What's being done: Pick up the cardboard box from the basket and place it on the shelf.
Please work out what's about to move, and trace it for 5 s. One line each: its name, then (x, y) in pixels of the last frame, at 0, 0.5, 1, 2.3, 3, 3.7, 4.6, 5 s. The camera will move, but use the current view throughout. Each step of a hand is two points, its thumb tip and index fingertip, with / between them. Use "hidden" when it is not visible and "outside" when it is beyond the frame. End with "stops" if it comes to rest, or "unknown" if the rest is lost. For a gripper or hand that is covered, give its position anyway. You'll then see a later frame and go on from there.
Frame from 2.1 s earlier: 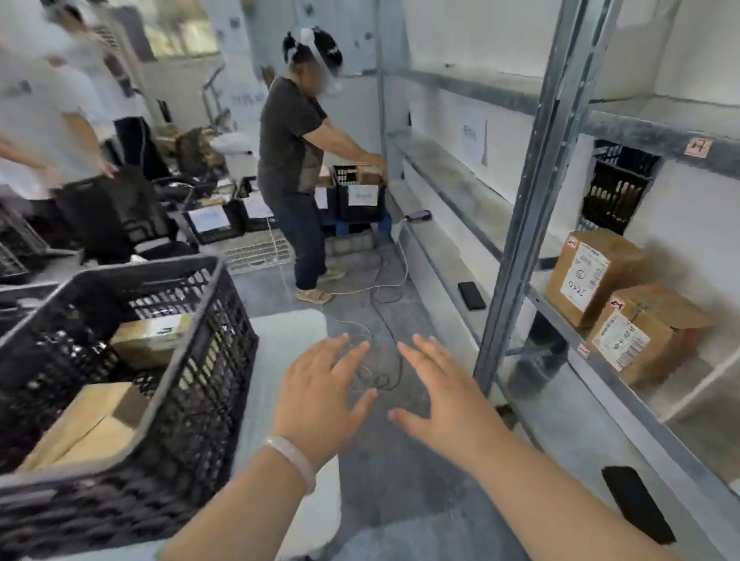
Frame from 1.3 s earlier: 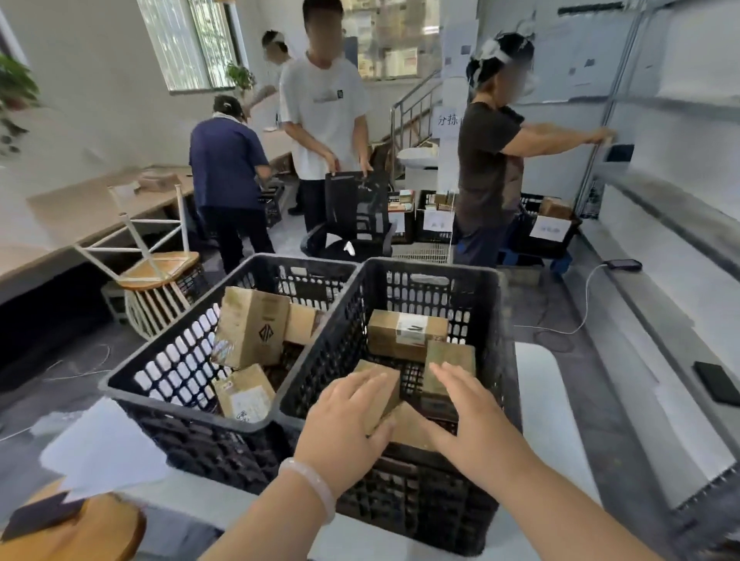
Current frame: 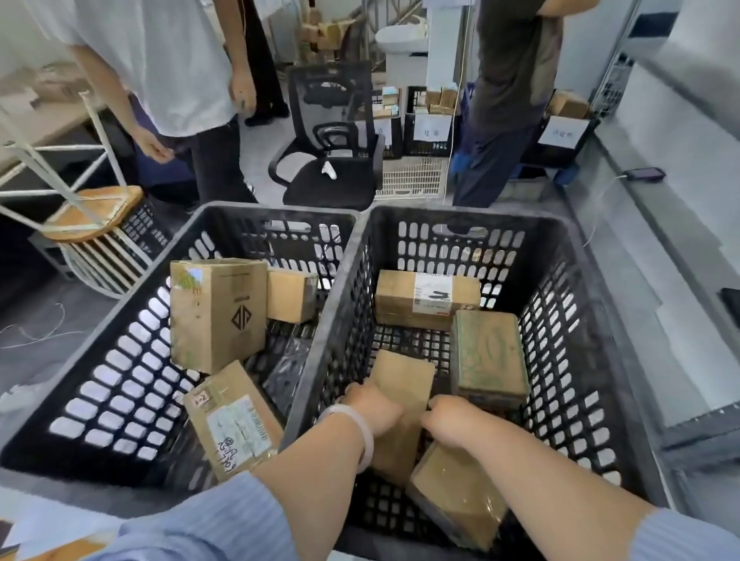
cardboard box with white label and 1-1 sticker: (398, 411) (423, 308) (471, 289) (483, 287) (598, 346) hidden hidden hidden
left hand: (395, 408)/(373, 385) (450, 339)/(376, 280) (422, 286)/(417, 257) (454, 305)/(445, 265) (541, 360)/(530, 270) unknown
right hand: (430, 421)/(429, 424) (450, 332)/(449, 286) (497, 288)/(505, 272) (515, 318)/(568, 261) (635, 377)/(689, 330) unknown

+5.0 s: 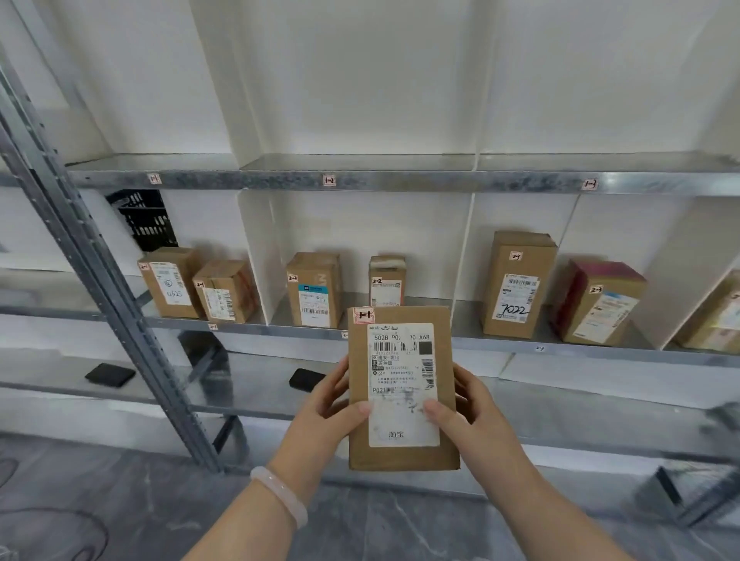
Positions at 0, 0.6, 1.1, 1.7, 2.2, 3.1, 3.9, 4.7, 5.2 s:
cardboard box with white label and 1-1 sticker: (401, 387) (299, 306) (190, 233) (83, 125) (73, 106) (89, 122) (100, 117) stops
left hand: (376, 413)/(358, 358) (276, 322)/(272, 287) (170, 254)/(171, 230) (66, 147)/(60, 126) (55, 120)/(60, 96) (99, 150)/(80, 114) (83, 172)/(52, 132) (33, 346)/outside outside
right hand: (423, 403)/(440, 359) (320, 318)/(346, 286) (227, 248)/(248, 217) (124, 156)/(134, 120) (99, 126)/(106, 97) (105, 140)/(112, 114) (77, 170)/(67, 133) (62, 332)/(25, 275) outside

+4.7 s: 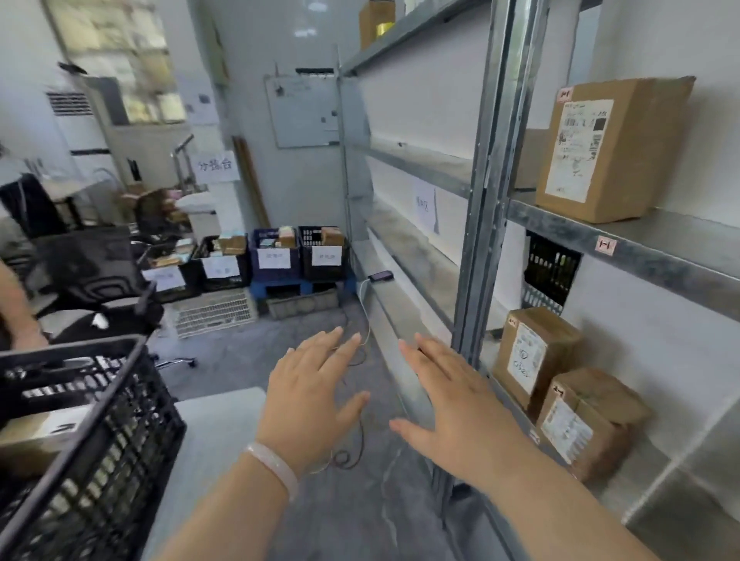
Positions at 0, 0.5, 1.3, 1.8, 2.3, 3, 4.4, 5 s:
left hand: (367, 394)/(355, 341) outside/(5, 478) outside outside outside outside outside unknown
right hand: (388, 412)/(403, 328) outside/(69, 450) outside outside outside outside outside unknown

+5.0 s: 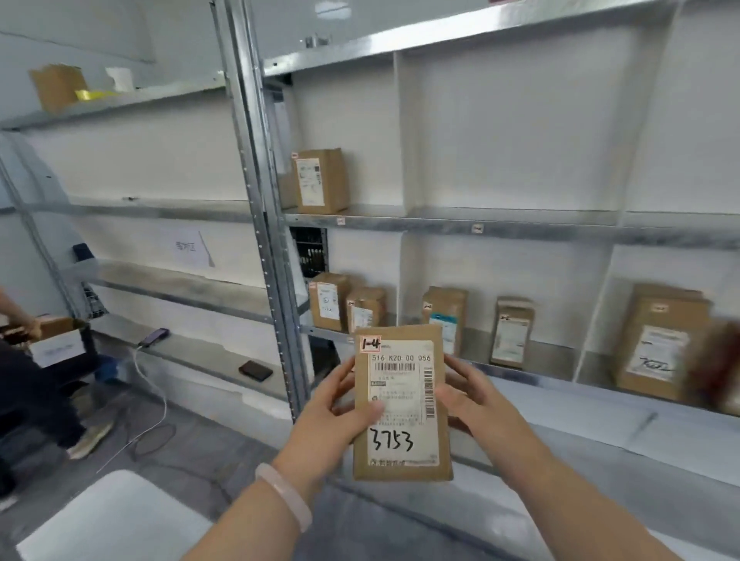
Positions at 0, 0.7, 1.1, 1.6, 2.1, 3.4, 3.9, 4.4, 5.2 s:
small cardboard box marked 3753: (401, 403) (716, 389) outside outside outside outside outside outside hidden
left hand: (392, 405)/(362, 357) (700, 381)/(674, 333) outside outside outside outside outside outside outside
right hand: (430, 383)/(437, 351) outside outside outside outside outside outside outside outside

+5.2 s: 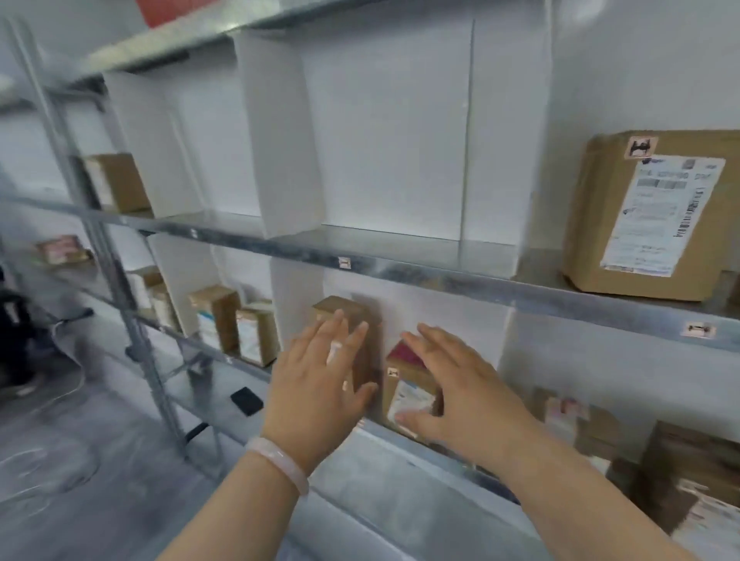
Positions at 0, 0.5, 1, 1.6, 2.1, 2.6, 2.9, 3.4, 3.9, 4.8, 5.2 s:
left hand: (370, 390)/(358, 331) outside outside outside unknown
right hand: (391, 409)/(401, 321) outside outside outside outside outside outside outside outside outside outside

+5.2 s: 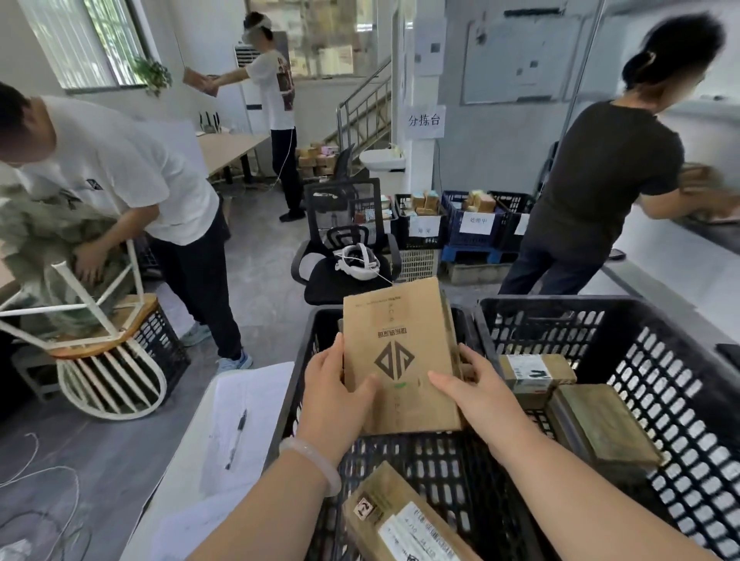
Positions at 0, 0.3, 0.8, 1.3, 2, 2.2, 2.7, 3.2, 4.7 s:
cardboard box with diamond logo, marked 7786: (400, 356) (399, 369) (382, 366) (408, 360) (416, 366) (420, 406) (399, 446) (560, 386) hidden
left hand: (379, 371)/(347, 326) (413, 371)/(373, 335) (402, 386)/(361, 340) (375, 383)/(353, 341) (394, 380)/(336, 346) (376, 370)/(343, 318) (379, 417)/(382, 369) (516, 380)/(495, 322) unknown
right hand: (424, 368)/(455, 340) (411, 390)/(451, 341) (416, 400)/(387, 359) (437, 383)/(442, 370) (444, 380)/(502, 330) (449, 395)/(476, 329) (437, 387)/(443, 330) (614, 401)/(651, 355) unknown

